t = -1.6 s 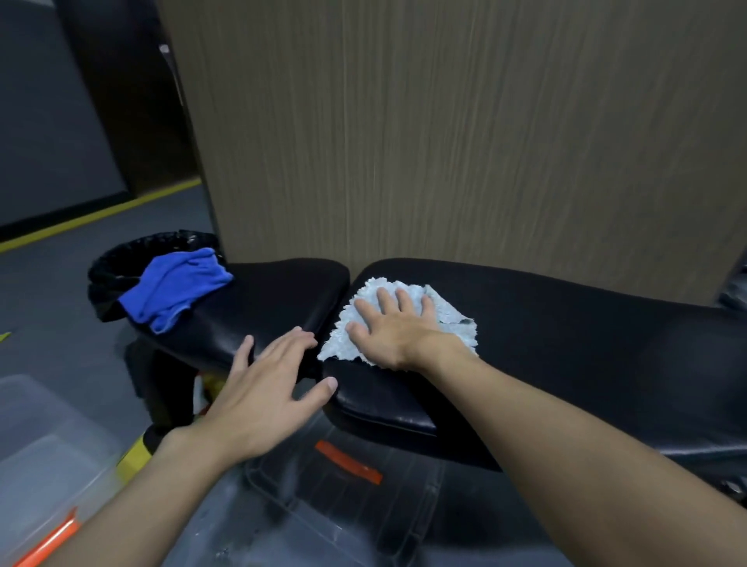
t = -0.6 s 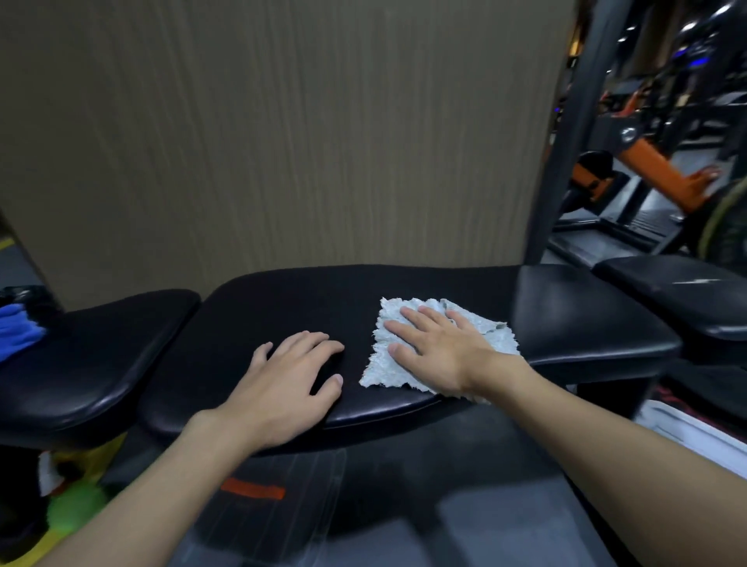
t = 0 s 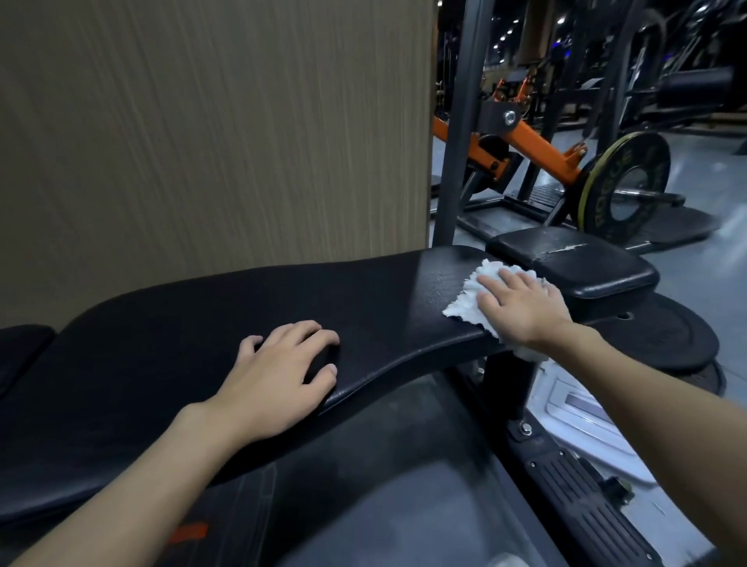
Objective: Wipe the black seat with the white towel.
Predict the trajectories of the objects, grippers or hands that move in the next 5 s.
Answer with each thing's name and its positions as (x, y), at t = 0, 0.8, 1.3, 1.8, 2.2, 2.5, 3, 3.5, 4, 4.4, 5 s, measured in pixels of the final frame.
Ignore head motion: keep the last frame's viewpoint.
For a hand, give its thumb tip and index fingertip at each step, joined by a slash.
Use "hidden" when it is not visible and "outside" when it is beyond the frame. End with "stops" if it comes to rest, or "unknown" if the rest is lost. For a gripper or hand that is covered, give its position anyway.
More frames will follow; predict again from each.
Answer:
white towel with scalloped edges: (500, 302) (245, 403) (71, 452) (166, 441) (204, 429) (299, 402) (355, 376) (458, 341) (510, 312) (485, 283) (430, 259)
left hand: (334, 363)/(342, 340) (103, 416)/(131, 391) outside outside (38, 424)/(89, 419) (145, 395)/(178, 383) (267, 358)/(284, 357) (337, 325)/(346, 324) (385, 318)/(384, 316) (372, 281)/(377, 276) (292, 274)/(302, 270)
right hand: (486, 293)/(480, 275) (172, 423)/(189, 370) outside (69, 524)/(111, 436) (121, 511)/(150, 422) (230, 465)/(260, 389) (313, 401)/(325, 365) (428, 344)/(430, 319) (503, 300)/(514, 287) (454, 272)/(482, 260) (386, 249)/(405, 257)

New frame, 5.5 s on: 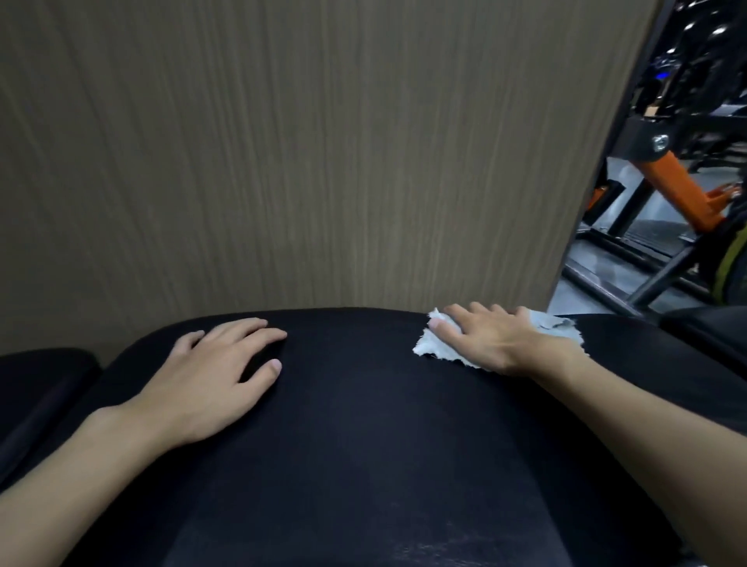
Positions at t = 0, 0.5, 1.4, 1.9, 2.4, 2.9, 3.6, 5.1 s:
white towel with scalloped edges: (496, 336) (323, 331) (131, 404) (166, 555) (527, 443) outside outside outside
left hand: (277, 356)/(287, 327) (102, 403)/(126, 358) outside/(19, 406) (36, 460)/(87, 473) (438, 435)/(428, 413) outside/(734, 348) (733, 364)/(709, 354) outside
right hand: (431, 317)/(440, 320) (252, 326)/(271, 303) outside/(58, 434) outside (467, 440)/(427, 422) outside (708, 330)/(670, 302) outside/(732, 299)

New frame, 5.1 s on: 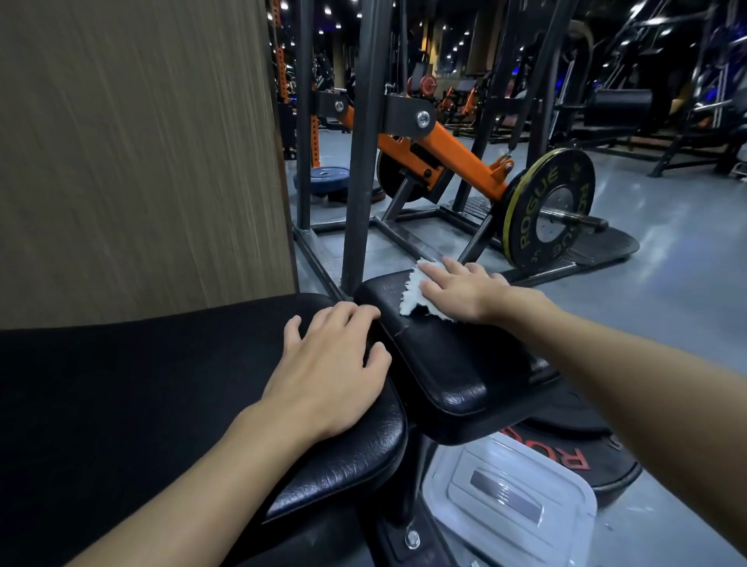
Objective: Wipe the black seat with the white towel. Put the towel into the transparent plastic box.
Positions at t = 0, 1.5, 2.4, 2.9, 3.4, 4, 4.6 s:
white towel with scalloped edges: (434, 292) (494, 355) (426, 291) (448, 336) (460, 395) hidden hidden
left hand: (379, 335)/(381, 307) (362, 323)/(362, 333) (356, 301)/(362, 308) (354, 304)/(358, 321) (345, 399)/(356, 400) unknown
right hand: (424, 281)/(421, 262) (493, 357)/(486, 335) (375, 280)/(370, 271) (395, 366)/(382, 363) (436, 415)/(400, 397) unknown

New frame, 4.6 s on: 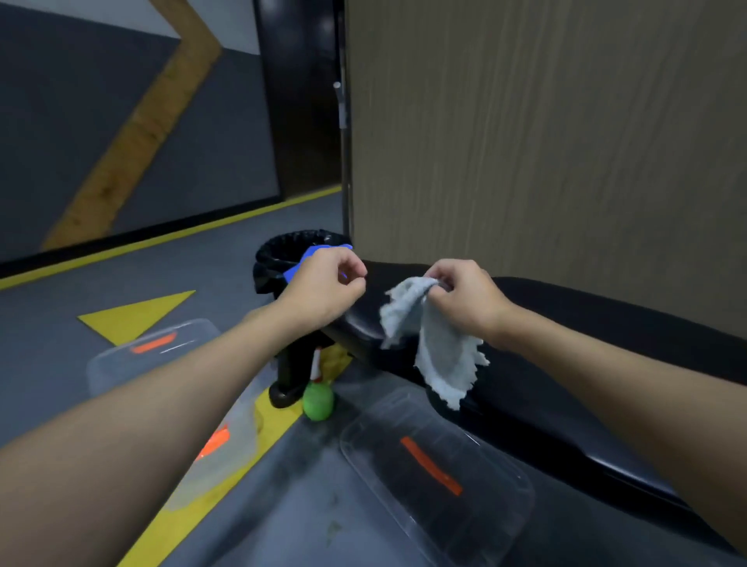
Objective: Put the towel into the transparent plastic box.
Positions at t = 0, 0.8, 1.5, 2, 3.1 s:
white towel with scalloped edges: (437, 336) (360, 299) (316, 320) (232, 395) (248, 406)
blue cloth: (308, 258) (329, 277) (269, 302) (123, 448) (137, 465)
left hand: (359, 280)/(364, 281) (316, 258)/(320, 250) (250, 298)/(245, 281) (102, 438)/(106, 416) (123, 474)/(133, 432)
right hand: (438, 286)/(422, 291) (369, 259)/(363, 264) (314, 289)/(306, 285) (228, 365)/(231, 361) (260, 402)/(251, 388)

